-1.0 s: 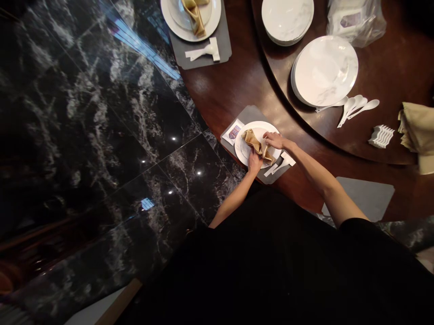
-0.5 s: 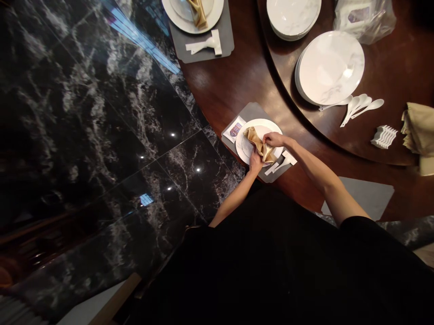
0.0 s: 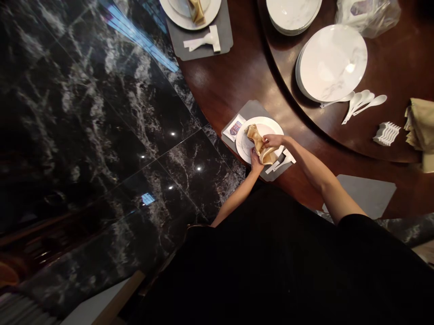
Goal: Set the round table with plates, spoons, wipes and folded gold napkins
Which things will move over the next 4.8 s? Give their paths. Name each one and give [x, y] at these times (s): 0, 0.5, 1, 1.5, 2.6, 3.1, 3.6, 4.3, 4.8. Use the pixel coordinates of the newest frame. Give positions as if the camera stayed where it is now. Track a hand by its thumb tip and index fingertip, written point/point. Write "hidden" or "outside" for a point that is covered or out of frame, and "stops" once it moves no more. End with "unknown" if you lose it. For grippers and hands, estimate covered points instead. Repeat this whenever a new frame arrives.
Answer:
left hand: [269, 155]/[264, 147] [265, 151]/[264, 147] [267, 153]/[264, 144] [263, 152]/[263, 145] [244, 137]/[249, 132] [245, 132]/[245, 131] [246, 132]/[248, 127] [245, 131]/[246, 127] [259, 154]/[257, 143]
right hand: [265, 149]/[264, 146] [270, 145]/[266, 141] [269, 147]/[266, 149] [271, 140]/[267, 138] [267, 163]/[270, 154] [269, 162]/[270, 154] [267, 152]/[273, 140] [256, 138]/[253, 132] [274, 144]/[269, 143]

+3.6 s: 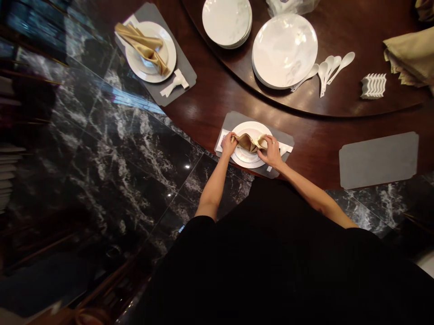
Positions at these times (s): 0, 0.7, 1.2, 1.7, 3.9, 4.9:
round wooden turntable: [336, 32] [336, 32] [336, 32] [336, 32] outside outside
left hand: [235, 140]/[235, 136] [234, 139]/[234, 136] [254, 155]/[249, 146] [255, 152]/[250, 144] [332, 121]/[332, 123] [360, 108]/[353, 113]
right hand: [257, 151]/[260, 138] [243, 143]/[239, 138] [263, 141]/[259, 141] [253, 142]/[251, 143] unknown

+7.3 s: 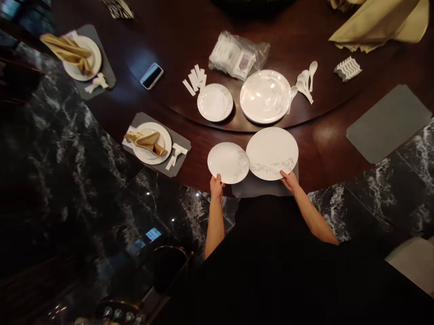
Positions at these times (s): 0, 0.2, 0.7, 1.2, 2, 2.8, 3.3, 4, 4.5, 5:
small white plate: [228, 162] [243, 163] [263, 171] [263, 170] [261, 176] stops
large white marbled plate: [272, 153] [268, 169] [263, 171] [262, 171] [261, 175] stops
stack of small white plates: [215, 102] [215, 102] [215, 102] [215, 102] [215, 102] [211, 103] [212, 119] [222, 112] [222, 106] [222, 106]
stack of large white plates: [266, 97] [266, 97] [266, 97] [266, 97] [266, 97] [260, 94] [262, 108] [267, 124] [280, 146] [375, 236]
left hand: [219, 170]/[221, 173] [233, 168]/[233, 171] [251, 172]/[252, 172] [250, 176]/[242, 173] [248, 178]/[243, 176] [213, 113]/[209, 115] [213, 131]/[208, 129] [226, 127]/[228, 130] [255, 145]/[248, 138] [305, 187]/[298, 178]
right hand: [279, 170]/[281, 165] [275, 181]/[276, 177] [280, 171]/[282, 169] [276, 168]/[281, 165] [276, 177]/[282, 177] [272, 112]/[275, 114] [271, 131]/[273, 132] [277, 139]/[278, 139] [288, 150]/[294, 149] [354, 219]/[347, 205]

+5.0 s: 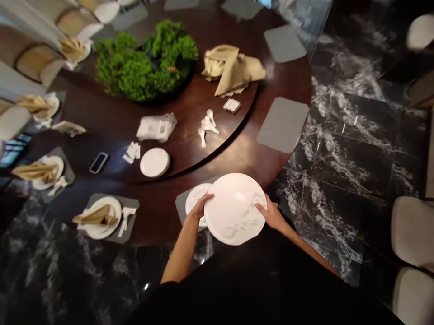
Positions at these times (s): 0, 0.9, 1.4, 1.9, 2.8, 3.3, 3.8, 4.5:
stack of large white plates: [235, 209] [289, 166] [317, 155] [351, 146] [366, 110] [368, 61] [357, 40] outside
large white marbled plate: hidden [304, 132] [286, 112] [278, 123] stops
large white marbled plate: hidden hidden hidden hidden hidden [335, 75] [295, 6] [277, 46]
left hand: [213, 193]/[216, 188] [272, 141]/[262, 140] [302, 159]/[283, 172] [346, 164]/[330, 180] [353, 128]/[334, 142] [349, 78]/[335, 99] [351, 53]/[338, 77] [352, 10]/[347, 33]
right hand: [255, 203]/[255, 193] [319, 117]/[312, 120] [290, 99]/[290, 102] [285, 113]/[284, 113] [339, 100]/[330, 108] [324, 45]/[322, 51] outside [266, 33]/[263, 38]

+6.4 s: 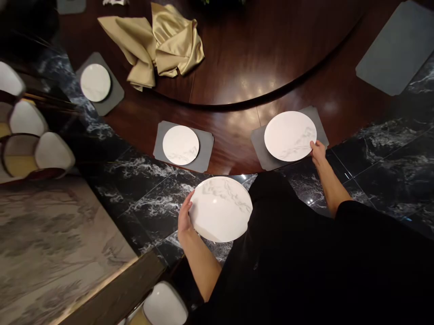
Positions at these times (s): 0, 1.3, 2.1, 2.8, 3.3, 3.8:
stack of large white plates: [220, 209] [331, 175] [401, 90] outside outside outside
large white marbled plate: hidden hidden [431, 60] [392, 49] [382, 54] hidden
left hand: [193, 200]/[194, 190] [310, 163]/[299, 155] [403, 58]/[379, 65] outside/[406, 100] outside outside
right hand: [308, 137]/[308, 140] [340, 136]/[329, 138] outside [419, 40]/[417, 42] [402, 36]/[400, 33] unknown

